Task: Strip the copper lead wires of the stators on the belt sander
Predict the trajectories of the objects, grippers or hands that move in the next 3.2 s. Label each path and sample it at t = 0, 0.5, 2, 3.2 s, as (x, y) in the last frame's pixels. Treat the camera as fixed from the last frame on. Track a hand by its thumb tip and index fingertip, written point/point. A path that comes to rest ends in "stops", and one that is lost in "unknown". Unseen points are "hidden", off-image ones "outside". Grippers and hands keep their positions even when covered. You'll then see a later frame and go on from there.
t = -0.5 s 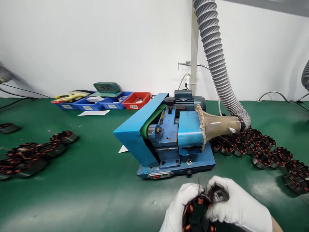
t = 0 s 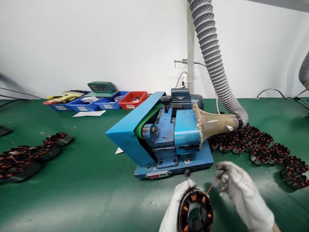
copper-wound stator ring: (196, 211) (193, 204) (192, 174) (189, 200)
left hand: (208, 226)/(192, 188) (198, 193)/(190, 181) (191, 167)/(194, 163) unknown
right hand: (227, 171)/(221, 170) (210, 158)/(207, 156) (191, 168)/(188, 164) (205, 160)/(203, 158)

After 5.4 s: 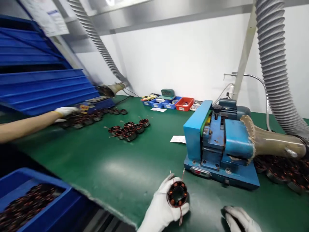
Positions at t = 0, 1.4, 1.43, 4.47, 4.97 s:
copper-wound stator ring: (177, 194) hidden hidden (136, 140) (136, 140)
copper-wound stator ring: hidden (247, 227) (242, 227) (250, 226) (233, 173)

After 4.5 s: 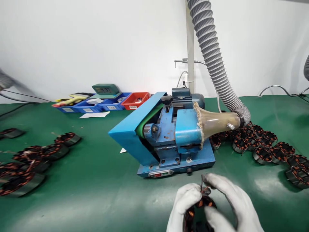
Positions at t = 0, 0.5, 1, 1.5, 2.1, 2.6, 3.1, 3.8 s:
copper-wound stator ring: (200, 216) (188, 166) (191, 186) (192, 161) (197, 209) (198, 223) (194, 209) (189, 162)
right hand: (209, 199)/(209, 177) (192, 157)/(184, 157) (194, 172)/(189, 165) (194, 156)/(188, 158) (199, 200)/(198, 175) (201, 210)/(200, 215) (200, 186)/(195, 180) (189, 154)/(184, 154)

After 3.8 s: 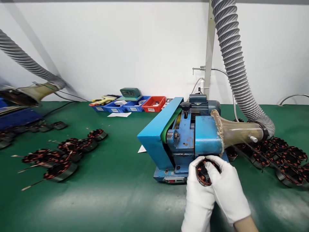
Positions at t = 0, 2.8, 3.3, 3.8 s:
copper-wound stator ring: (208, 172) (222, 231) outside (223, 228)
right hand: (208, 163)/(202, 162) outside/(224, 213) (258, 189)/(248, 186) (241, 173)/(236, 169)

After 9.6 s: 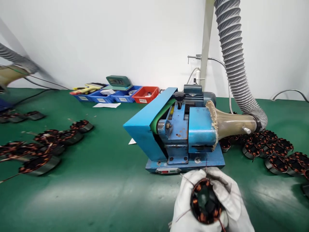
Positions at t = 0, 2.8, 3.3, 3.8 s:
copper-wound stator ring: (207, 201) outside outside (50, 164)
copper-wound stator ring: (251, 150) hidden (254, 150) (214, 225)
left hand: (213, 196)/(202, 176) (46, 169)/(31, 169) unknown

